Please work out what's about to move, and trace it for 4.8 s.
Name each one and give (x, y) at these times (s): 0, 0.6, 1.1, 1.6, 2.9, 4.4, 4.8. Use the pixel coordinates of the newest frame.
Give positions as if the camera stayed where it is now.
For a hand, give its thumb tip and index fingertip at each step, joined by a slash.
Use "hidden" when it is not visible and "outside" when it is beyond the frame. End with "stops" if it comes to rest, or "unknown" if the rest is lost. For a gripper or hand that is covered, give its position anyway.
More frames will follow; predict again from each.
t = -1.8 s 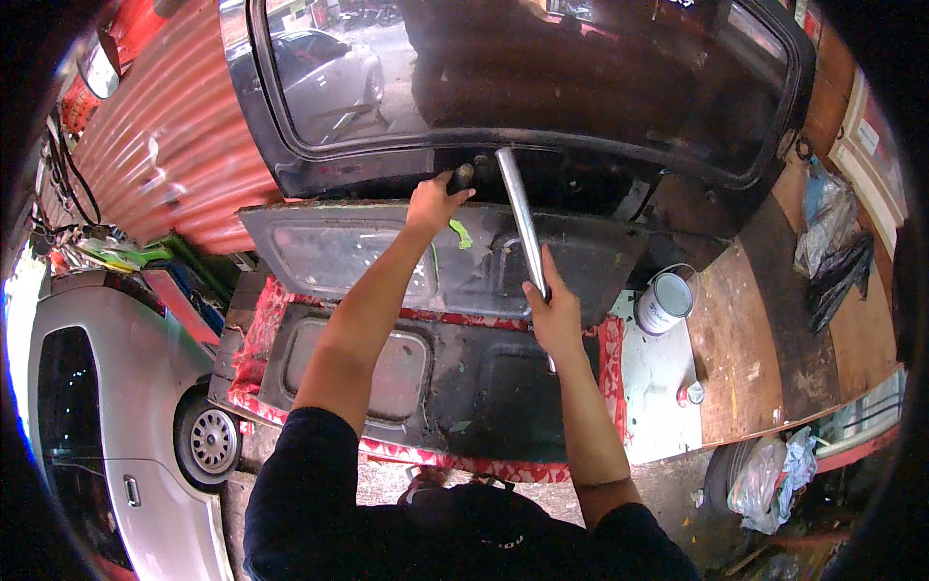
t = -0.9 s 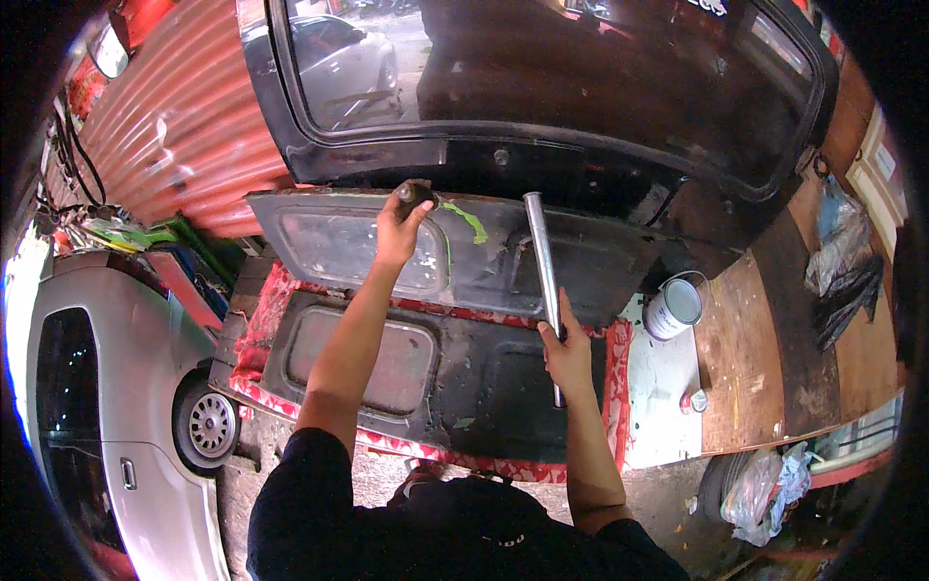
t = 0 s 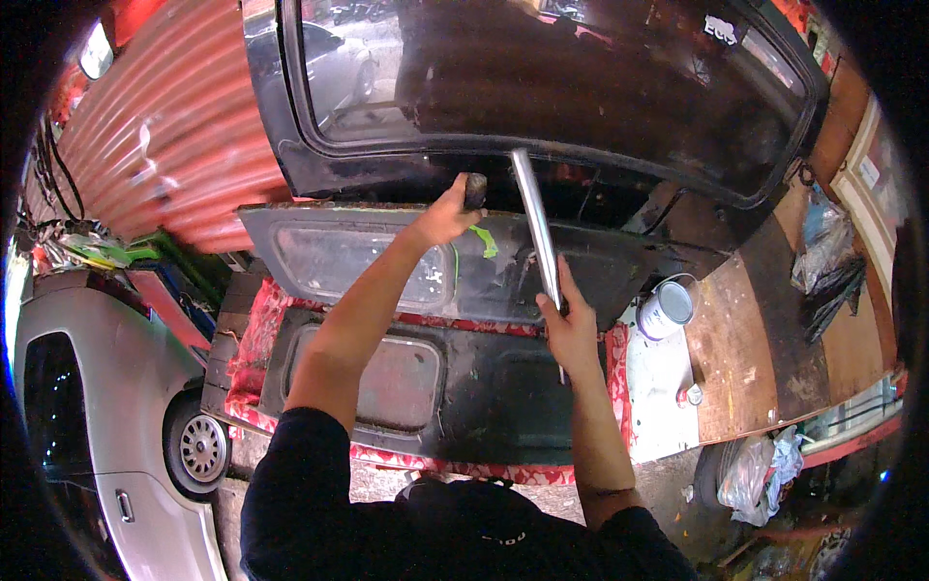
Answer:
shiny metal pipe: (546, 259) (522, 238) (542, 239) (520, 243) (570, 256) (560, 261) (533, 231)
left hand: (482, 208)/(476, 182) (482, 213)/(480, 190) (480, 209)/(477, 185) (476, 217)/(480, 194) (470, 211)/(469, 184) (478, 212)/(458, 188) (477, 212)/(457, 188)
right hand: (543, 297)/(562, 256) (531, 268)/(545, 219) (534, 278)/(556, 234) (531, 276)/(545, 227) (559, 289)/(582, 248) (550, 297)/(573, 255) (532, 281)/(552, 234)

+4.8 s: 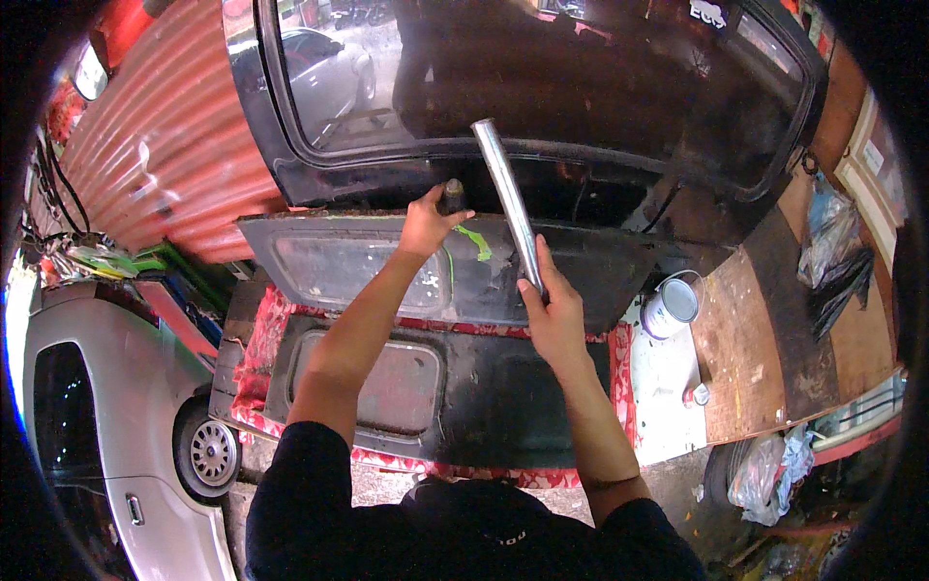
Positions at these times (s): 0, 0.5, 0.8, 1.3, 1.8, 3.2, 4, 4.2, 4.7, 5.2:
shiny metal pipe: (523, 234) (524, 225) (535, 271) (544, 310) (552, 334) (525, 370) (468, 247) (462, 244) (454, 239) (487, 251)
dark-handled chisel: (450, 198) (461, 200) (460, 214) (453, 276) (427, 299) (386, 257) (425, 206) (426, 210) (426, 211) (402, 209)
left hand: (470, 215)/(450, 192) (476, 217)/(457, 185) (476, 228)/(457, 199) (464, 278)/(457, 254) (448, 300)/(425, 283) (397, 258)/(389, 246) (438, 218)/(425, 191) (439, 219)/(425, 195) (439, 220)/(424, 197) (418, 209)/(409, 203)
right hand: (523, 284)/(542, 236) (524, 268)/(545, 219) (530, 310)/(548, 266) (540, 344)/(557, 305) (544, 365)/(561, 328) (517, 399)/(532, 363) (472, 294)/(483, 242) (478, 284)/(475, 233) (464, 281)/(468, 231) (486, 289)/(503, 241)

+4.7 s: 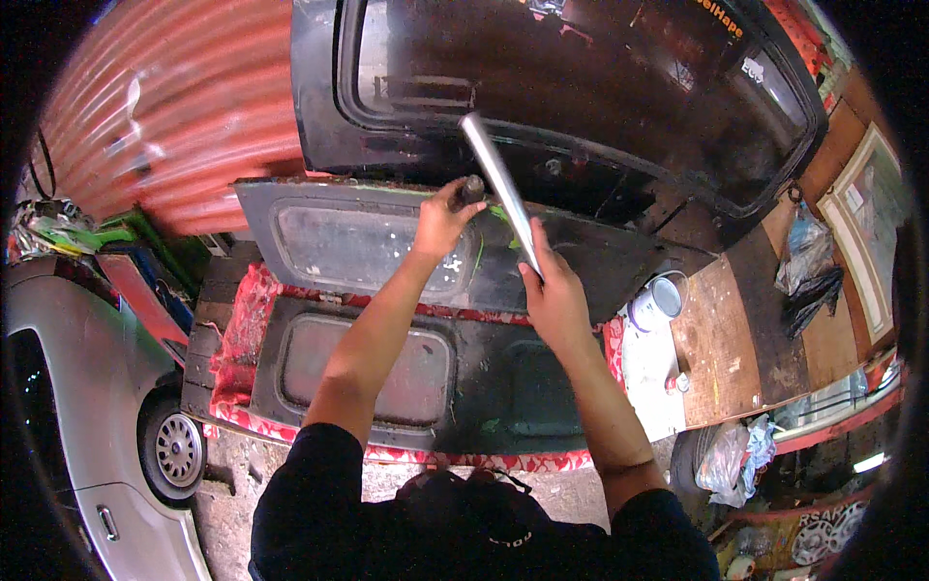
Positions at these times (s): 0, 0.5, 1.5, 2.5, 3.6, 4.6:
shiny metal pipe: (520, 225) (552, 240) (560, 262) (566, 266) (582, 219) (598, 241)
dark-handled chisel: (467, 193) (438, 188) (444, 181) (466, 178) (504, 175) (473, 178)
left hand: (482, 204)/(464, 179) (458, 191)/(444, 183) (464, 185)/(448, 171) (490, 182)/(462, 164) (517, 189)/(491, 167) (495, 187)/(466, 178)
right hand: (524, 268)/(537, 219) (548, 278)/(568, 233) (551, 300)/(570, 261) (557, 303)/(578, 265) (570, 263)/(600, 219) (588, 279)/(612, 237)

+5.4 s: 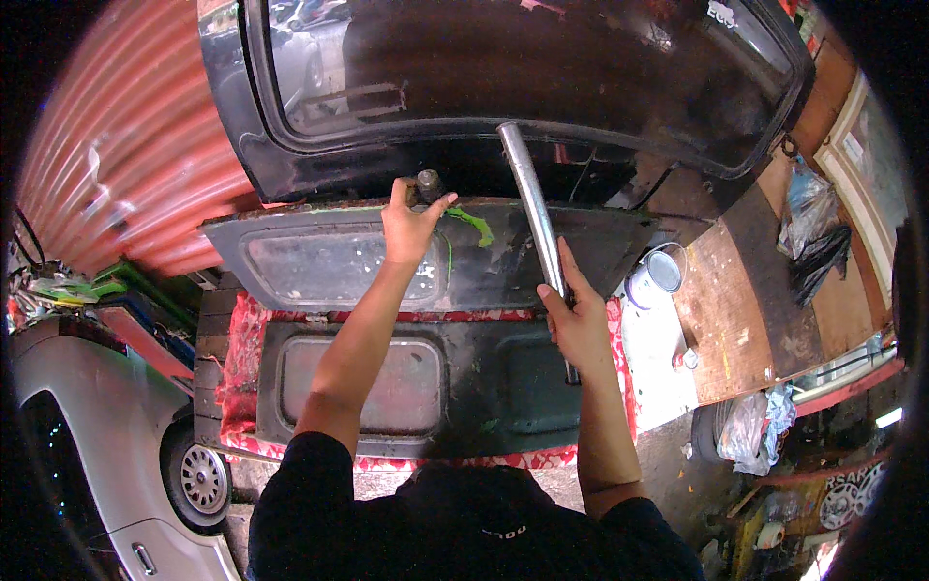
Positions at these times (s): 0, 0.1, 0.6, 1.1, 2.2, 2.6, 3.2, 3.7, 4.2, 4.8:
shiny metal pipe: (547, 248) (547, 248) (518, 237) (555, 249) (540, 217) (539, 237) (536, 228) (562, 262) (558, 271) (526, 223)
dark-handled chisel: (428, 187) (432, 186) (442, 203) (436, 179) (449, 176) (454, 183) (427, 191) (434, 173) (429, 185) (461, 180)
left hand: (451, 196)/(419, 186) (456, 195)/(423, 184) (460, 210)/(428, 194) (457, 188)/(424, 177) (468, 190)/(436, 172) (473, 197)/(442, 177) (456, 199)/(427, 182) (451, 182)/(438, 153) (443, 197)/(433, 169) (468, 199)/(452, 172)
right hand: (543, 290)/(561, 244) (542, 289)/(561, 242) (522, 283)/(537, 228) (548, 289)/(569, 244) (536, 264)/(562, 210) (533, 278)/(554, 229) (532, 278)/(559, 229) (550, 300)/(574, 261) (549, 311)/(568, 275) (527, 253)/(539, 204)

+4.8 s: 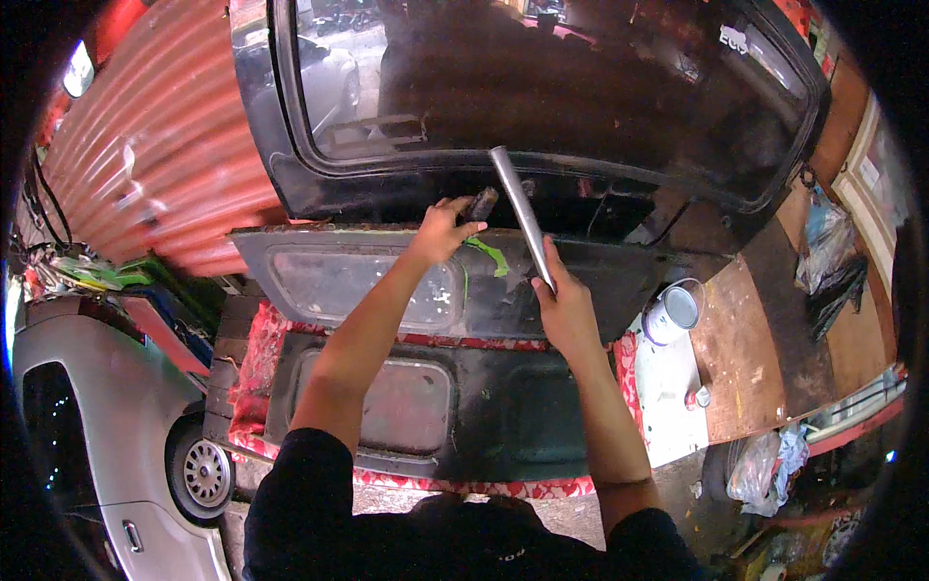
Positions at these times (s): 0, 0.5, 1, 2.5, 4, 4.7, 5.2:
shiny metal pipe: (537, 253) (528, 302) (557, 323) (610, 388) (584, 362) (578, 360) (566, 358)
dark-handled chisel: (479, 208) (466, 232) (438, 224) (512, 300) (530, 288) stops
left hand: (484, 227)/(471, 199) (474, 248)/(458, 216) (454, 236)/(437, 218) (515, 311)/(523, 292) (534, 298)/(541, 279) stops
right hand: (537, 282)/(550, 234) (528, 338)/(543, 296) (551, 357)/(569, 318) (601, 417)/(620, 384) (566, 386)/(581, 366) (557, 384)/(579, 363) (552, 383)/(575, 357)

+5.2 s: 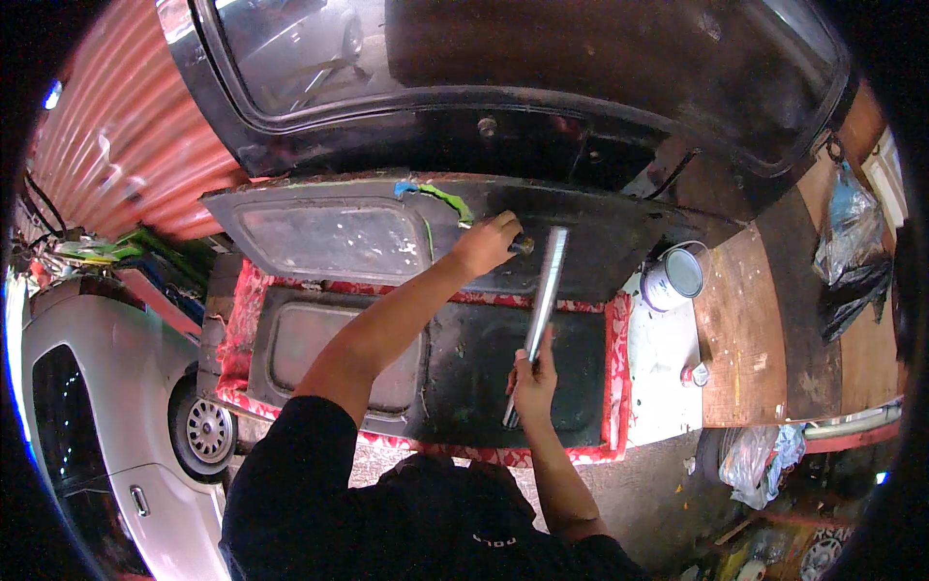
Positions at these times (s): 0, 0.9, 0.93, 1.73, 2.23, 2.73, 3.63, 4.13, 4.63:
shiny metal pipe: (540, 322) (559, 346) (559, 348) (574, 345) (562, 329) (560, 331) (519, 257) (558, 262) (544, 283)
dark-handled chisel: (509, 241) (494, 268) (494, 266) (451, 192) (454, 212) (449, 201) (473, 209) (472, 204) (463, 226)
left hand: (511, 250)/(517, 229) (497, 279)/(507, 263) (498, 277)/(506, 260) (475, 201)/(459, 182) (476, 220)/(459, 192) (476, 217)/(454, 182) (492, 221)/(465, 191) (489, 218)/(465, 192) (481, 232)/(462, 210)
right hand: (522, 349)/(552, 322) (540, 377)/(567, 344) (542, 378)/(569, 345) (560, 376)/(586, 340) (550, 365)/(576, 327) (547, 367)/(572, 329) (536, 303)/(544, 252) (555, 299)/(574, 251) (540, 321)/(558, 279)

